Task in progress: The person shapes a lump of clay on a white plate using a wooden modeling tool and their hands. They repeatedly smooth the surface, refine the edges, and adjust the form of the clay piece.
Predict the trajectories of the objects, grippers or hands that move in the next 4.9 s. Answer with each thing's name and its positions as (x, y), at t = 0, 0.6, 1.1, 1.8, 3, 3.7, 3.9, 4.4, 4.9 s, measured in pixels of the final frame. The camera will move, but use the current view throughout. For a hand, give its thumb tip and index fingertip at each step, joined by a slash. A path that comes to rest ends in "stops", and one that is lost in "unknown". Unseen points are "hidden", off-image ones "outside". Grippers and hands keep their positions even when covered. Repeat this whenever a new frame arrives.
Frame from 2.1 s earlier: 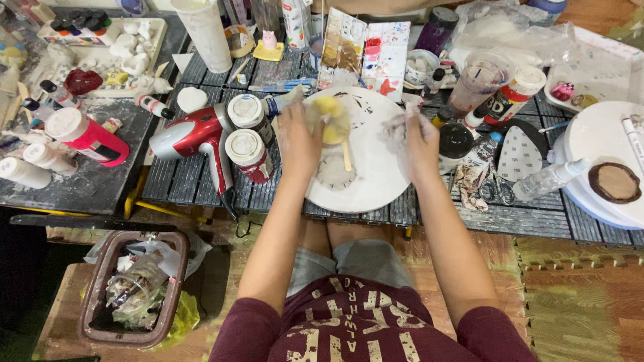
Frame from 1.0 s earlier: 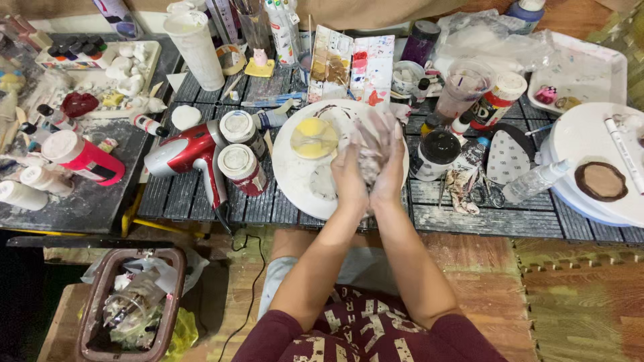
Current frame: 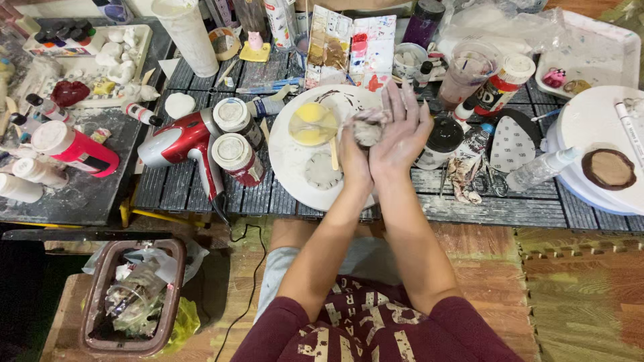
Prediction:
gray clay lump: (366, 132) (338, 136) (350, 149) (372, 143) (394, 148) (408, 156) (379, 158) (375, 158) (384, 153)
left hand: (348, 122)/(360, 111) (319, 120)/(325, 117) (338, 130)/(345, 118) (359, 125)/(358, 106) (339, 123)/(360, 96) (339, 143)/(354, 120) (355, 127)/(374, 116) (364, 126)/(380, 117) (360, 139)/(331, 115)
right hand: (421, 108)/(400, 85) (391, 171)/(391, 153) (393, 162)/(392, 153) (385, 134)/(398, 100) (411, 124)/(398, 119) (434, 125)/(419, 144) (409, 136)/(380, 125) (420, 133)/(428, 92) (412, 125)/(398, 153)

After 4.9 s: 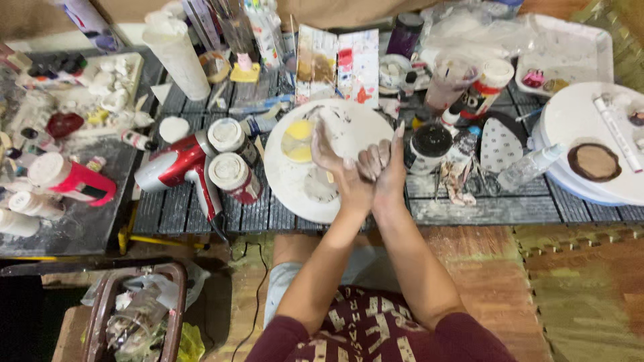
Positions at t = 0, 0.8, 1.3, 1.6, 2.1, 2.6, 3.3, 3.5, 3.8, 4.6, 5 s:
gray clay lump: (374, 162) (365, 172) (382, 171) (383, 157) (366, 150) stops
thin blue paintbrush: hidden hidden hidden hidden (335, 93) (341, 95) (402, 18) (504, 31) (472, 47) (461, 73) (461, 73)
left hand: (349, 151)/(319, 130) (344, 143)/(354, 164) (356, 177)/(341, 133) (356, 167)/(359, 139) (344, 158)/(337, 131) (314, 106)/(321, 88) (305, 61)/(297, 56) (311, 57)/(294, 46) (372, 74)/(367, 49) (317, 50)/(291, 49) (301, 62)/(300, 76)
right hand: (398, 134)/(387, 161) (422, 148)/(405, 116) (400, 148)/(389, 172) (390, 130)/(385, 143) (359, 107)/(358, 95) (349, 102)/(359, 92) (428, 34)/(427, 19) (515, 22)/(517, 25) (482, 59)/(480, 44) (381, 78)/(387, 62) (369, 62)/(385, 56)

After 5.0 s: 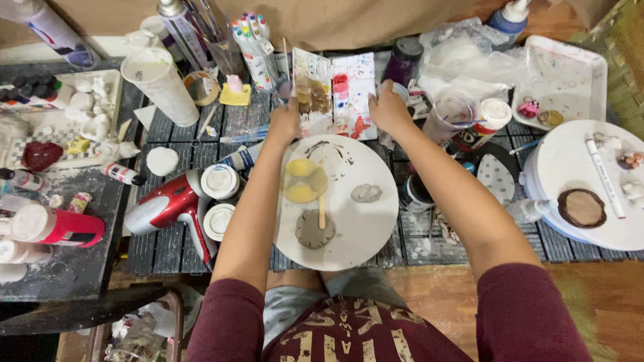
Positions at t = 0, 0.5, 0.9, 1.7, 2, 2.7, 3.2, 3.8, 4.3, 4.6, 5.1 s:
white folding paint palette: (334, 94) (343, 87) (332, 36) (329, 96) (321, 96) (326, 96) (354, 46) (540, 215) (429, 216) (412, 221) (412, 221)
black-lidded jar: (415, 194) (415, 194) (415, 194) (415, 194) (415, 194) (415, 194) (415, 194) (432, 162) (409, 145) (395, 151) (395, 151)
left hand: (298, 94)/(295, 104) (331, 84)/(342, 90) (324, 66)/(326, 69) (341, 124)/(339, 117) (333, 119)/(324, 118) (317, 111)/(297, 111) (324, 103)/(314, 89) (429, 183)/(429, 139) (412, 166)/(412, 125) (345, 174)/(338, 144) (294, 210)/(290, 185)
right hand: (371, 94)/(387, 86) (353, 93)/(351, 93) (362, 50)/(359, 40) (349, 102)/(353, 105) (352, 117)/(362, 101) (334, 118)/(348, 122) (372, 56)/(379, 54) (553, 229)/(555, 236) (430, 218)/(443, 217) (446, 220)/(460, 218) (328, 226)/(332, 213)

